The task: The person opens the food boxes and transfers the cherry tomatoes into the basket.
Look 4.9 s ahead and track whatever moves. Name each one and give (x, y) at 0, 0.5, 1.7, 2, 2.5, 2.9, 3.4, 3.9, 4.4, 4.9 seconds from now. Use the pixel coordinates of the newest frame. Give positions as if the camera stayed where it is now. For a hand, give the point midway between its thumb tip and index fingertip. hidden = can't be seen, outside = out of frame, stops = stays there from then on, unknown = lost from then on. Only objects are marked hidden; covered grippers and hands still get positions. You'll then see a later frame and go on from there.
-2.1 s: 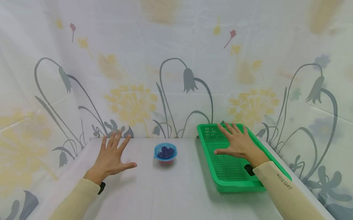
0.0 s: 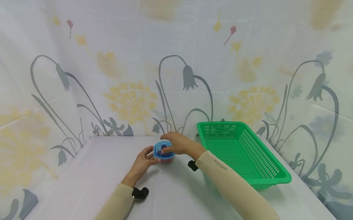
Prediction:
blue plastic lid: (164, 150) (163, 151) (159, 150) (158, 151) (158, 151) (159, 147) (166, 143) (172, 141) (176, 138) (180, 136)
clear plastic food box: (164, 156) (163, 156) (158, 156) (157, 156) (157, 156) (159, 155) (164, 154) stops
left hand: (159, 152) (159, 151) (160, 152) (160, 152) (161, 151) (161, 150) (161, 151) (162, 151) (166, 149) (166, 149)
right hand: (163, 145) (159, 150) (157, 153) (157, 154) (157, 153) (158, 151) (170, 145) (176, 139) (180, 135) (183, 131)

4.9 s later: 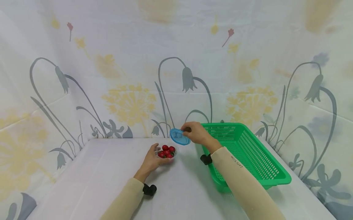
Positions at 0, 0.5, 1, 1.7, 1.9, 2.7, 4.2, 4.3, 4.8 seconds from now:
blue plastic lid: (180, 137) (180, 137) (177, 140) (174, 149) (173, 149) (171, 149) (176, 157) stops
clear plastic food box: (165, 153) (166, 152) (161, 158) (156, 161) stops
red cherry tomato: (172, 149) (172, 149) (167, 153) (162, 156) stops
red cherry tomato: (165, 147) (165, 147) (161, 151) (156, 155) stops
left hand: (166, 150) (166, 150) (162, 154) (157, 158) stops
right hand: (183, 133) (183, 133) (181, 133) (180, 140) (179, 141) (178, 141) (174, 134) (173, 135) (166, 142)

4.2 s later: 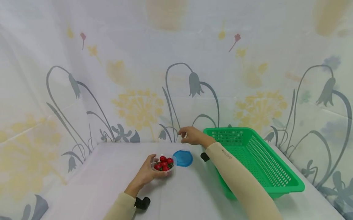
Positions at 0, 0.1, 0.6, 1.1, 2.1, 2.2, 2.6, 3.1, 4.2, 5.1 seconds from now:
red cherry tomato: (170, 161) (170, 161) (170, 161) (170, 161) (169, 160) (169, 160) (169, 160) (170, 160) (170, 158) (197, 137)
right hand: (181, 138) (180, 139) (173, 146) (170, 156) (169, 164) (170, 163) (170, 164) (171, 165) (171, 161) (197, 139)

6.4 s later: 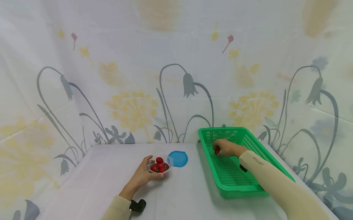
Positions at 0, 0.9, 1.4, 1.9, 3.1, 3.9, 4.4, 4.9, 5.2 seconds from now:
red cherry tomato: (159, 160) (159, 160) (160, 160) (159, 160) (160, 160) (161, 161) (163, 159) (163, 155) (166, 146)
right hand: (216, 152) (210, 140) (190, 140) (172, 149) (161, 162) (163, 164) (164, 163) (163, 159) (165, 150)

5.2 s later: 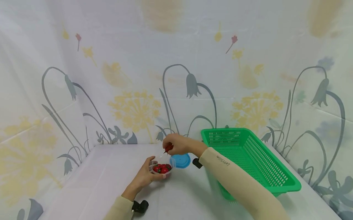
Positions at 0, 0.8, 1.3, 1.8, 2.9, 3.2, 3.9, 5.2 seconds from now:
red cherry tomato: (169, 147) (211, 134) (224, 146) (224, 150) (226, 153) stops
right hand: (168, 151) (210, 137) (223, 146) (222, 152) (218, 147) (208, 141) (180, 148) (164, 173)

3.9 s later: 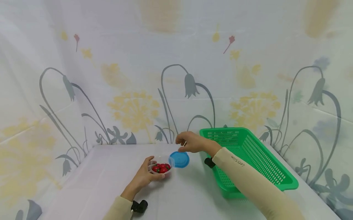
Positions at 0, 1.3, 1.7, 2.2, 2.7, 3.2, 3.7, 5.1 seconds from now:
red cherry tomato: (163, 170) (161, 170) (162, 170) (161, 171) (161, 170) (162, 168) (170, 154) (220, 154)
right hand: (179, 148) (163, 173) (163, 174) (162, 175) (163, 172) (163, 169) (170, 155) (220, 155)

